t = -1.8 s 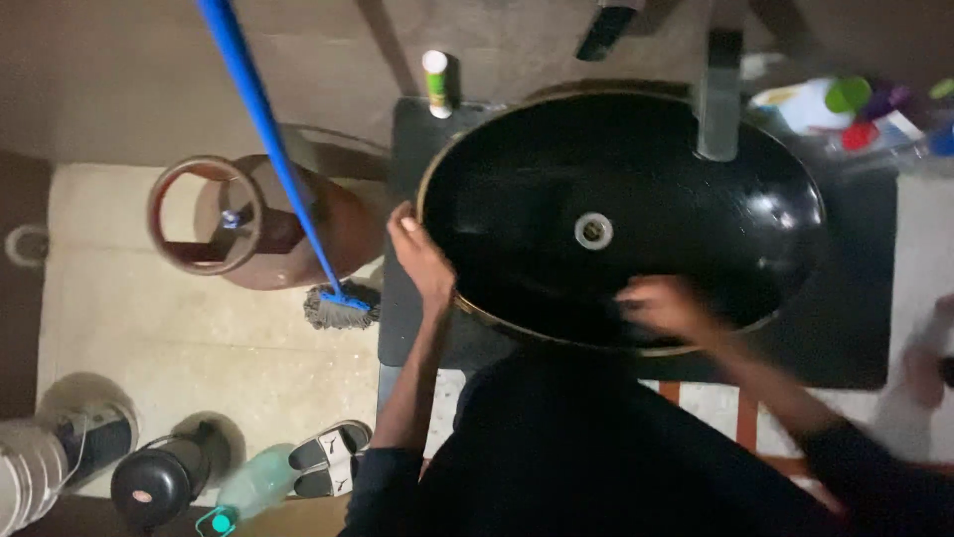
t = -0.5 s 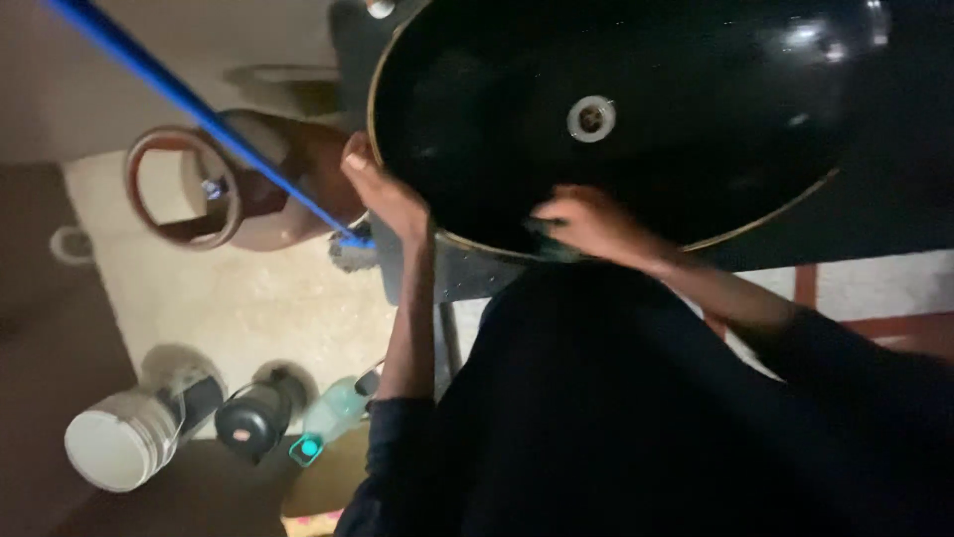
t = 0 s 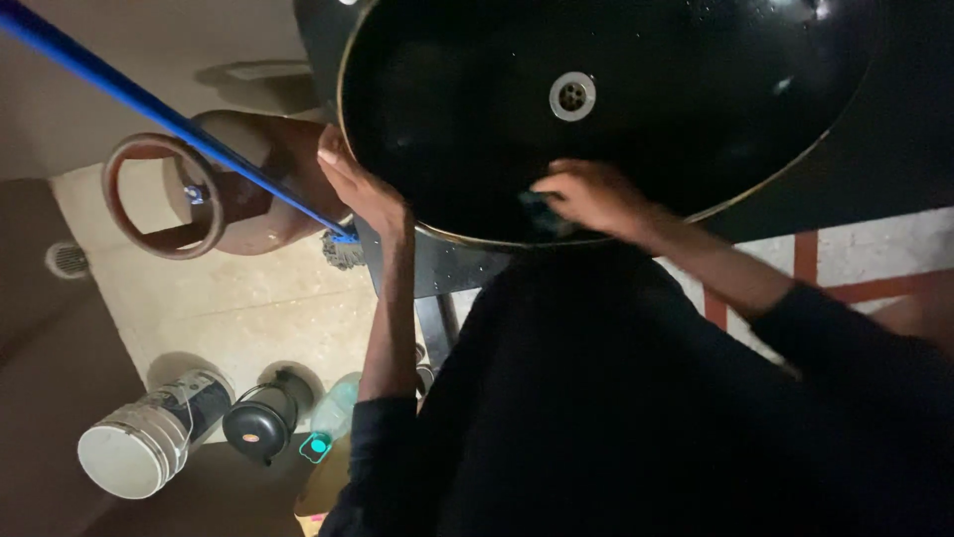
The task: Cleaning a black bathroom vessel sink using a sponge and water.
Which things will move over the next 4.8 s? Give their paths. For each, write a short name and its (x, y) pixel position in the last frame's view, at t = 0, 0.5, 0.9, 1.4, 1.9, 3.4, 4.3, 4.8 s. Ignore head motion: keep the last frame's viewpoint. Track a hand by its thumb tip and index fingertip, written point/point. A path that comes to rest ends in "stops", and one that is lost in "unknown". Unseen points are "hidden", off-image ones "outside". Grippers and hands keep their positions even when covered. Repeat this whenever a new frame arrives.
dark green scrub pad: (544, 212) (775, 72) (661, 178) outside (765, 138) (576, 219) (656, 166) (708, 132)
left hand: (326, 151)/(341, 129) (330, 152)/(342, 128) (323, 154)/(340, 124) (337, 147)/(357, 123) (343, 141)/(356, 120) (348, 144)/(358, 129) stops
right hand: (554, 202)/(540, 190) (790, 69)/(789, 58) (684, 183)/(669, 165) outside (757, 148)/(760, 124) (568, 217)/(594, 224) (413, 102)/(431, 103) (691, 158)/(690, 118)

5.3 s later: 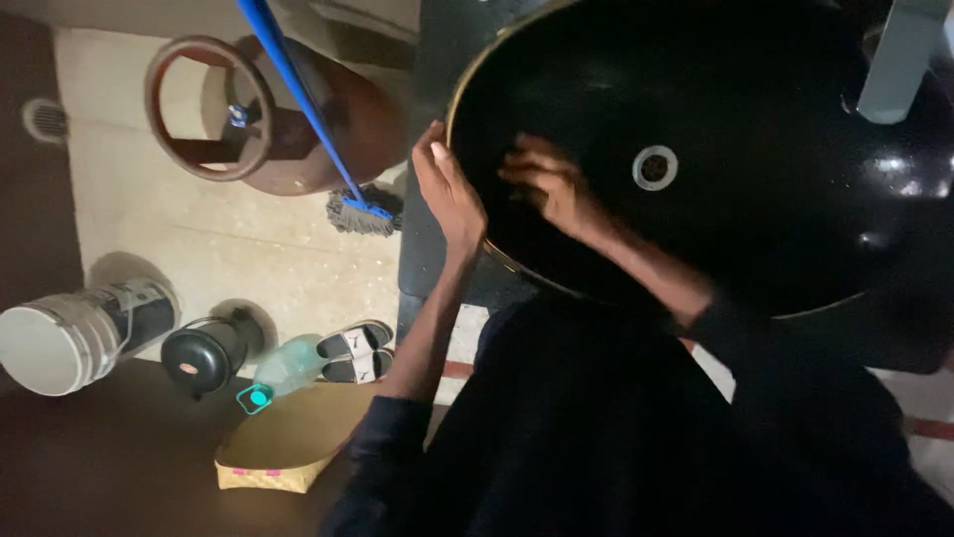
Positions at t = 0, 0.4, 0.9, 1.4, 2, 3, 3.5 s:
dark green scrub pad: (514, 169) (711, 16) hidden hidden hidden hidden hidden
left hand: (436, 147)/(437, 127) (436, 141)/(436, 122) (453, 140)/(445, 121) (459, 132)/(439, 117) (466, 126)/(444, 115) (446, 133)/(434, 120) (428, 136)/(430, 125)
right hand: (535, 187)/(513, 175) (683, 35)/(710, 1) (492, 33)/(501, 22) outside outside (515, 27)/(525, 32) (533, 23)/outside

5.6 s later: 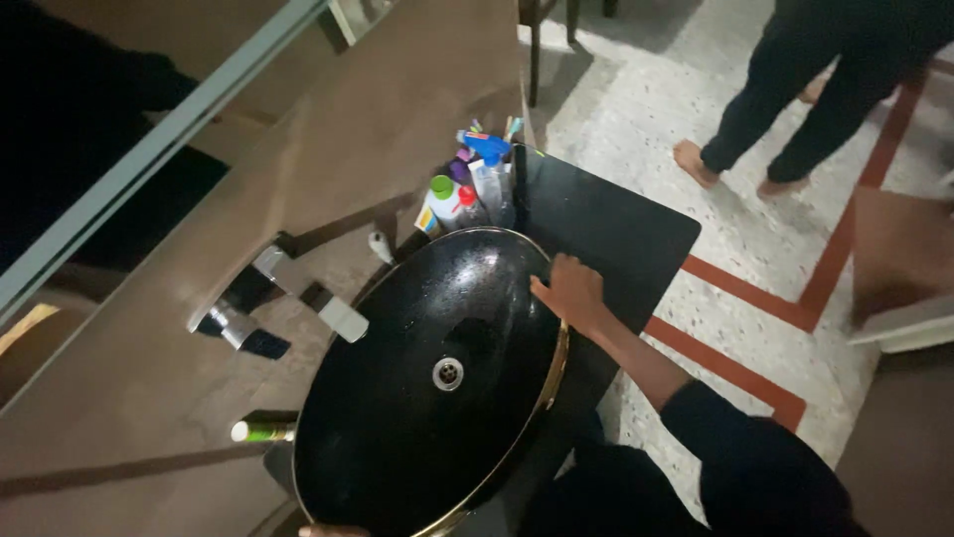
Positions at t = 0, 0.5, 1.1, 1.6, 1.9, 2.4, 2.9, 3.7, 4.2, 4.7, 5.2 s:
dark green scrub pad: hidden hidden (556, 465) (491, 500) outside outside outside (409, 520) outside (501, 481) (477, 517)
left hand: (291, 488)/(299, 516) (325, 500)/(325, 503) outside outside outside outside outside outside outside outside outside
right hand: (533, 282)/(564, 272) (532, 415)/(553, 370) outside outside outside outside outside outside outside/(389, 533) (511, 486)/(504, 480) (489, 505)/(473, 500)

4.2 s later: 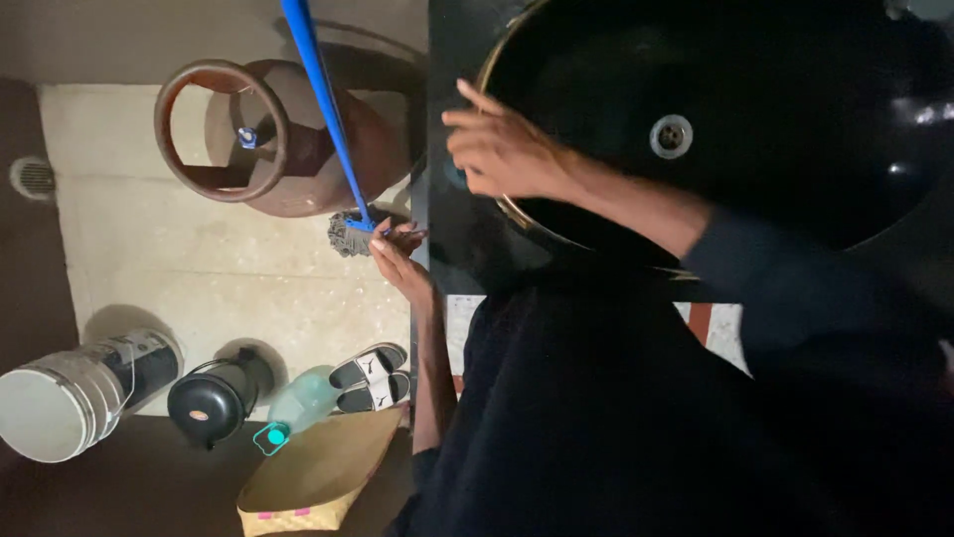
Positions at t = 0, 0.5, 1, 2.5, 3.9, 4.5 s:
dark green scrub pad: (464, 167) (622, 235) (567, 240) (875, 183) (842, 184) (833, 201)
left hand: (376, 241)/(388, 219) (408, 238)/(423, 222) (438, 209)/(441, 200) (465, 126)/(430, 111) (499, 178)/(431, 135) (501, 176)/(433, 138)
right hand: (473, 181)/(479, 176) (629, 246)/(627, 236) (588, 242)/(576, 225) (872, 173)/(893, 163) (830, 184)/(874, 147) (821, 196)/(844, 168)

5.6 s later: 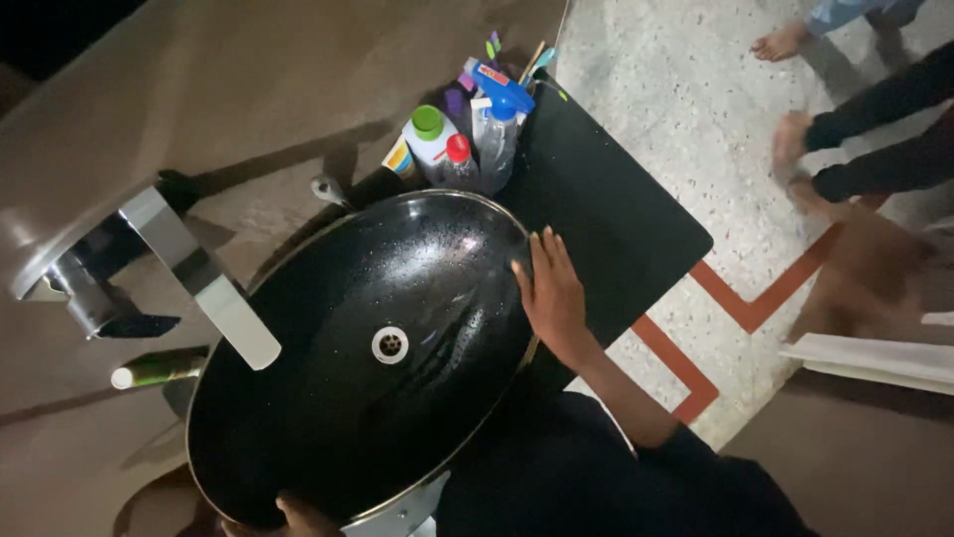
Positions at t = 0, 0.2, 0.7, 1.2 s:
dark green scrub pad: (526, 274) (527, 271) (554, 303) (562, 241)
left hand: (279, 481)/(229, 518) (275, 476)/(224, 510) (304, 466)/(251, 490) (303, 465)/(256, 488)
right hand: (515, 262)/(536, 232) (519, 260)/(539, 229) (544, 297)/(548, 282) (558, 235)/(560, 220)

